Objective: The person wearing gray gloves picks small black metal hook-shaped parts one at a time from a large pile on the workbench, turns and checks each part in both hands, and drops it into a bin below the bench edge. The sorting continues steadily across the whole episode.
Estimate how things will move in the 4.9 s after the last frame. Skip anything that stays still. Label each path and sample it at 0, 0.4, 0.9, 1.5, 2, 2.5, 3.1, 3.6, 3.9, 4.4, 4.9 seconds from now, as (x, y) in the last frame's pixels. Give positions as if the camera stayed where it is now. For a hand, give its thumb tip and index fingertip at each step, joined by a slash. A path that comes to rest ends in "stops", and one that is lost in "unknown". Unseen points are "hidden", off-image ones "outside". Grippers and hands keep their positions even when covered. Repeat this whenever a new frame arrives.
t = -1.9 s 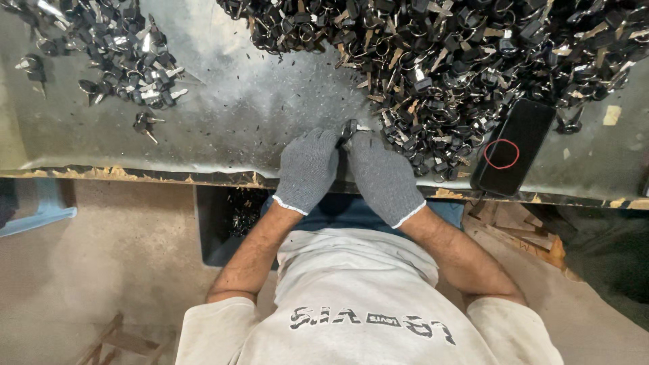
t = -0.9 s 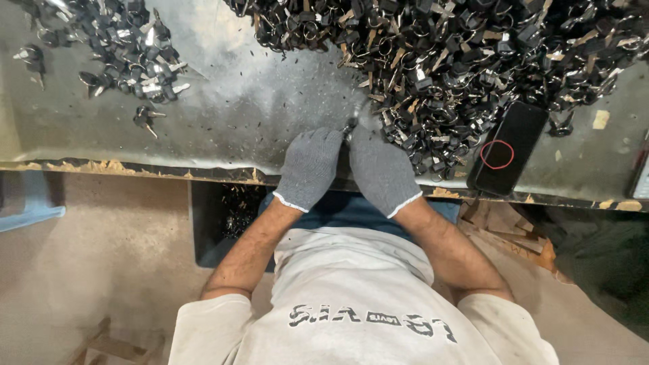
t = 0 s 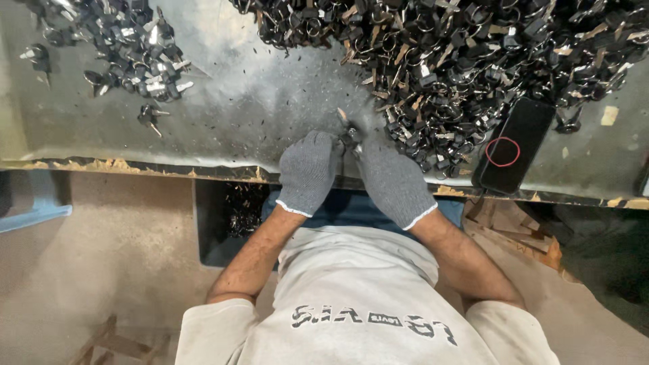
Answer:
black-headed keys on a ring: (350, 133) (354, 132) (289, 116) (172, 99) stops
black-headed keys on a ring: hidden hidden hidden (346, 114) (347, 113) (356, 125) (352, 126) (356, 122) (345, 126) (352, 122) (352, 121)
small metal trimming tool: (358, 149) (347, 151) (357, 147) (355, 151) (354, 154) (369, 133) (356, 143) (356, 140) stops
left hand: (339, 146)/(331, 143) (339, 158)/(333, 157) (299, 101)/(294, 100) (316, 127)/(310, 96) (339, 114)/(347, 91) (342, 135)/(342, 119) (336, 144)/(336, 133) (332, 153)/(338, 134) (336, 140)/(333, 119) (335, 144)/(336, 131) (332, 150)/(342, 129)
right hand: (359, 160)/(369, 143) (352, 163)/(360, 150) (356, 157)/(367, 145) (354, 164)/(366, 154) (353, 167)/(362, 145) (364, 152)/(378, 141) (353, 155)/(367, 124) (359, 152)/(361, 147) (359, 149)/(368, 132) (357, 148)/(364, 126) (354, 155)/(360, 145)

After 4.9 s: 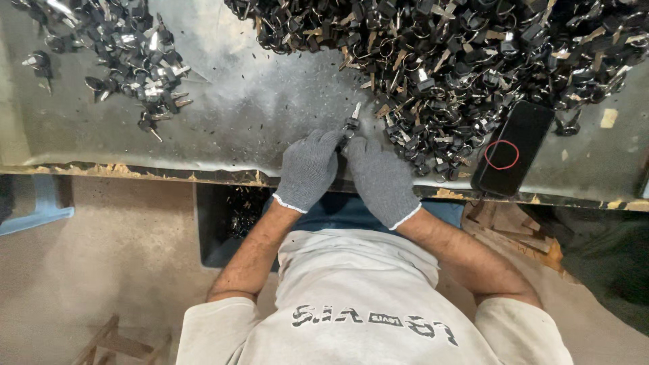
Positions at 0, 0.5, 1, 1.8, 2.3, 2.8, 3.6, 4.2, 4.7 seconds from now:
black-headed keys on a ring: (351, 124) (348, 127) (342, 136) (340, 131) (347, 126) (350, 141) (238, 102) (187, 75) (187, 75)
small metal trimming tool: (353, 141) (350, 144) (348, 148) hidden hidden (356, 154) (354, 149) (368, 148) hidden
left hand: (331, 153)/(341, 132) (335, 154)/(332, 144) (337, 156)/(330, 154) (333, 148)/(332, 141) (332, 153)/(342, 135) (335, 155)/(331, 152) (298, 101)/(303, 94) (343, 148)/(342, 130) (335, 151)/(338, 134)
right hand: (353, 157)/(359, 148) (352, 162)/(363, 145) (347, 161)/(357, 149) (351, 153)/(362, 138) (353, 161)/(361, 150) (353, 167)/(365, 159) (354, 157)/(366, 145) (366, 165)/(377, 137) (354, 158)/(363, 139)

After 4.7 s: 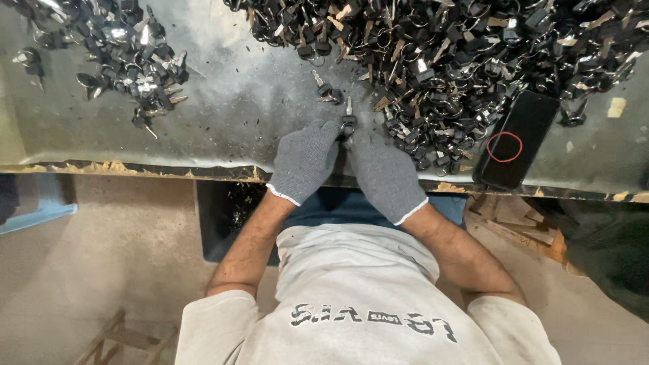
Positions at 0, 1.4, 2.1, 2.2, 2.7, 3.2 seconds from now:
left hand: (334, 146)/(336, 127) (332, 148)/(336, 123) (332, 152)/(341, 128) (334, 151)/(345, 132) (340, 152)/(332, 149) (346, 158)/(342, 149)
right hand: (353, 152)/(362, 133) (353, 150)/(363, 147) (351, 156)/(362, 149) (355, 153)/(363, 146) (363, 162)/(372, 151) (354, 160)/(363, 124)

